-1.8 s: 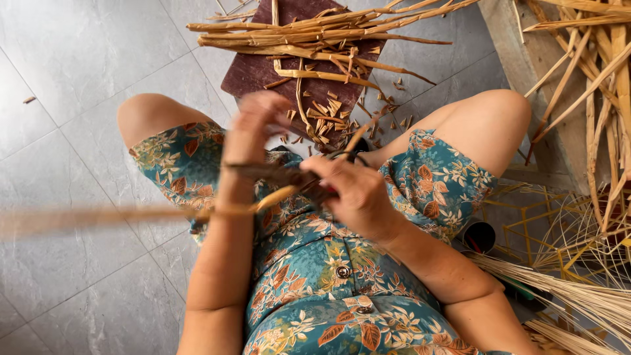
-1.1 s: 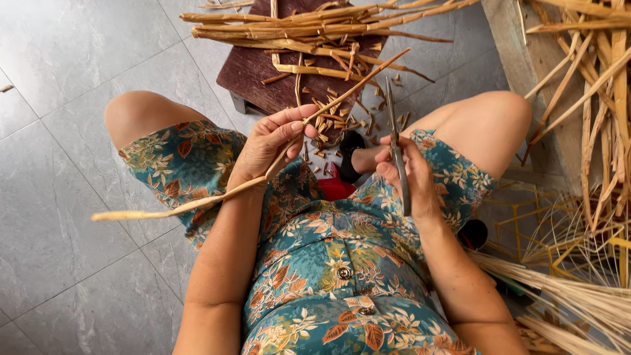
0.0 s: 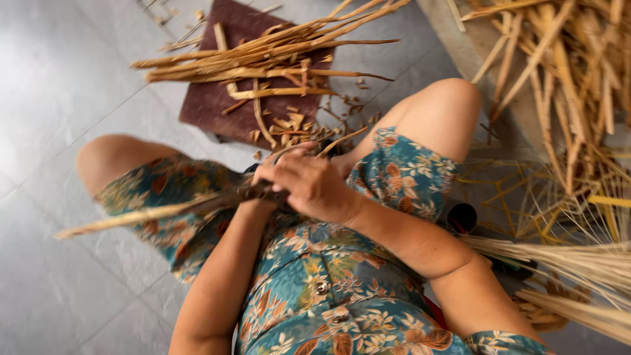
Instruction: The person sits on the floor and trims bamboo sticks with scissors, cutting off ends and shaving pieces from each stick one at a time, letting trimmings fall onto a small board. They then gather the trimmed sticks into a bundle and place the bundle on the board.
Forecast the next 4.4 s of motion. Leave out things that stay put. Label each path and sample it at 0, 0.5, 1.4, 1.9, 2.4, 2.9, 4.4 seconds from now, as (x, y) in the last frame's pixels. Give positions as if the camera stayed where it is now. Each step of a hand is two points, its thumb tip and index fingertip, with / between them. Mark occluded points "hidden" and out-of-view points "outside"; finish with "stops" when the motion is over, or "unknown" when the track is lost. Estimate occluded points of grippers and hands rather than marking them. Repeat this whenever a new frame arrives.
dark metal scissors: (251, 193) (305, 147) (374, 88) (375, 86) (367, 104) (356, 142) (339, 154)
long thick-ended tan stick: hidden hidden (295, 54) (289, 52) (291, 136) (310, 160) (323, 164)
left hand: (289, 154)/(301, 149) (281, 155)/(287, 148) (195, 65)/(202, 85) (187, 85)/(187, 86) (177, 124)/(182, 97) (302, 142)/(301, 127) (307, 134)/(307, 133)
right hand: (280, 178)/(257, 167) outside (363, 103)/(368, 86) (363, 101)/(369, 84) (355, 122)/(363, 98) (341, 168)/(346, 129) (322, 184)/(337, 134)

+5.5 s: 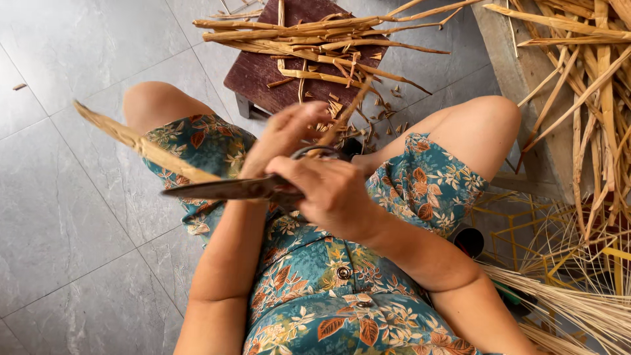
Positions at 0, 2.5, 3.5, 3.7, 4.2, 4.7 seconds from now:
dark metal scissors: (256, 187) hidden (418, 116) (408, 114) (394, 120) (348, 167)
tapered tan stick: (330, 59) (330, 59) (316, 88) (317, 91) (295, 122) (309, 160)
left hand: (311, 111)/(323, 109) (314, 150)/(319, 141) (270, 73)/(270, 85) (264, 69)/(269, 80) (250, 99)/(252, 97) (309, 142)/(311, 130)
right hand: (285, 186)/(279, 166) (613, 140)/(630, 121) (404, 129)/(408, 117) (396, 129)/(400, 117) (382, 132)/(391, 116) (337, 186)/(338, 166)

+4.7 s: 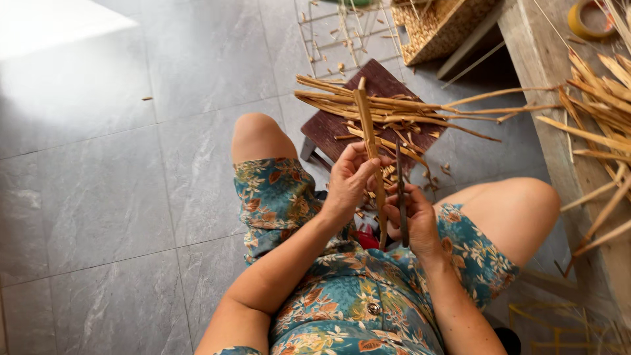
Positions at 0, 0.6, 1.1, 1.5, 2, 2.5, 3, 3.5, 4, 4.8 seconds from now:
dark metal scissors: (401, 192) (420, 217) (425, 202) (422, 200) (416, 207) (422, 206) (376, 202) (368, 217) (442, 204) (323, 225)
tapered tan stick: (374, 163) (387, 196) (397, 200) (395, 200) (401, 207) (398, 209) (308, 187) (324, 204) (329, 199) (355, 212)
left hand: (374, 155)/(378, 147) (384, 174)/(387, 167) (399, 190)/(400, 177) (396, 182)/(398, 176) (400, 186)/(395, 185) (398, 181)/(394, 179) (300, 123)/(313, 118) (367, 171)/(377, 163) (360, 175)/(374, 171) (378, 200)/(393, 196)
right hand: (386, 207)/(391, 190) (395, 235)/(406, 200) (395, 217)/(413, 190) (392, 222)/(419, 184) (385, 230)/(423, 191) (391, 223)/(412, 197) (378, 214)/(386, 192) (368, 227)/(381, 204) (423, 214)/(433, 197) (351, 226)/(348, 209)

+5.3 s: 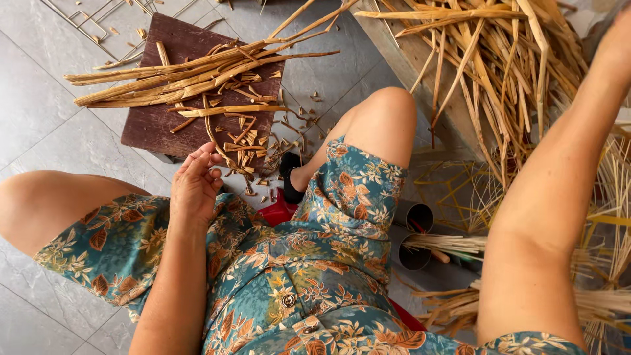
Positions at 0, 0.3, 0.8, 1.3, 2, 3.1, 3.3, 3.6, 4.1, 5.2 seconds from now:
dark metal scissors: (361, 131) (446, 75) (298, 124) (259, 124) (291, 169) (282, 171) (281, 174) (279, 176) (272, 188) (320, 172)
sharply bent tan stick: (229, 109) (229, 109) (223, 117) (232, 134) (248, 163) (246, 195) (247, 194) (249, 194) (227, 190) (205, 191)
left hand: (202, 152)/(209, 144) (179, 132)/(174, 124) (190, 109)/(181, 121) (207, 122)/(212, 123) (197, 123)/(206, 124) (246, 164)/(242, 152) (244, 161)/(242, 155) (245, 159)/(248, 156) (215, 158)/(220, 157) (220, 155)/(229, 141)

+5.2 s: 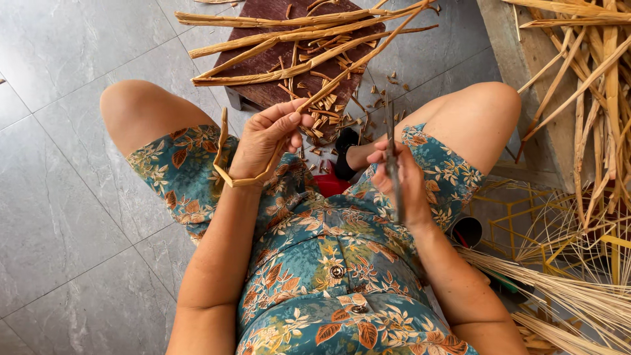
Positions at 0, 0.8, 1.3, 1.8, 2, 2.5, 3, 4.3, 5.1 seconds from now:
dark metal scissors: (391, 158) (376, 169) (438, 127) outside (552, 100) (385, 131) (363, 144) (384, 170) (306, 220)
sharply bent tan stick: (279, 148) (301, 158) (433, 116) hidden hidden hidden hidden hidden hidden
long tan stick with dark pointed tip: (308, 66) (308, 66) (308, 66) (308, 66) (308, 66) (307, 79) (337, 127) (368, 166) (285, 247)
left hand: (294, 114)/(305, 102) (317, 134)/(327, 123) (329, 135)/(337, 127) (266, 111)/(264, 106) (263, 96)/(256, 96) (230, 87)/(219, 95) (341, 122)/(336, 106) (366, 157)/(358, 154) (361, 156)/(366, 145)
right hand: (367, 176)/(376, 145) (355, 176)/(368, 149) (458, 144)/(478, 137) outside (521, 111)/(533, 100) (374, 141)/(379, 129) (348, 158)/(356, 139) (363, 197)/(376, 163) (326, 216)/(323, 198)

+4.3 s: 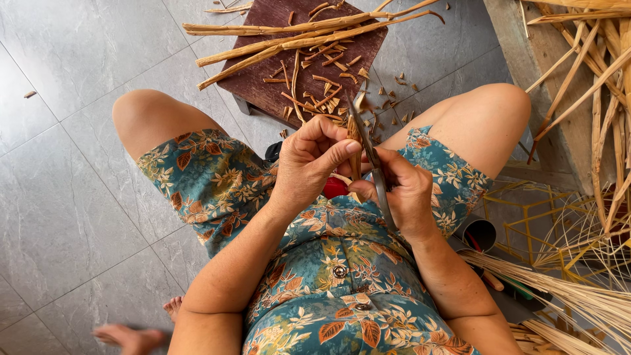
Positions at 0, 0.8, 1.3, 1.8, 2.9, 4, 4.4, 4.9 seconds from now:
dark metal scissors: (372, 158) (286, 209) (409, 160) (403, 150) hidden (421, 115) (359, 162) (373, 165)
long tan stick with dark pointed tip: (354, 153) (274, 238) (265, 206) (286, 203) hidden hidden hidden hidden
kinked tan stick: (276, 50) (276, 50) (276, 50) (276, 50) (276, 50) (285, 106) (344, 144) (332, 161)
left hand: (351, 144)/(343, 141) (351, 144)/(359, 134) (317, 138)/(329, 115) (326, 145)/(339, 128) (251, 102)/(253, 93) (257, 99)/(240, 93) (340, 151)/(328, 122) (328, 148)/(334, 136)
right hand: (350, 186)/(364, 151) (310, 206)/(302, 186) (388, 173)/(395, 143) (385, 160)/(392, 144) outside (401, 127)/(414, 112) (341, 178)/(347, 156) (350, 187)/(364, 149)

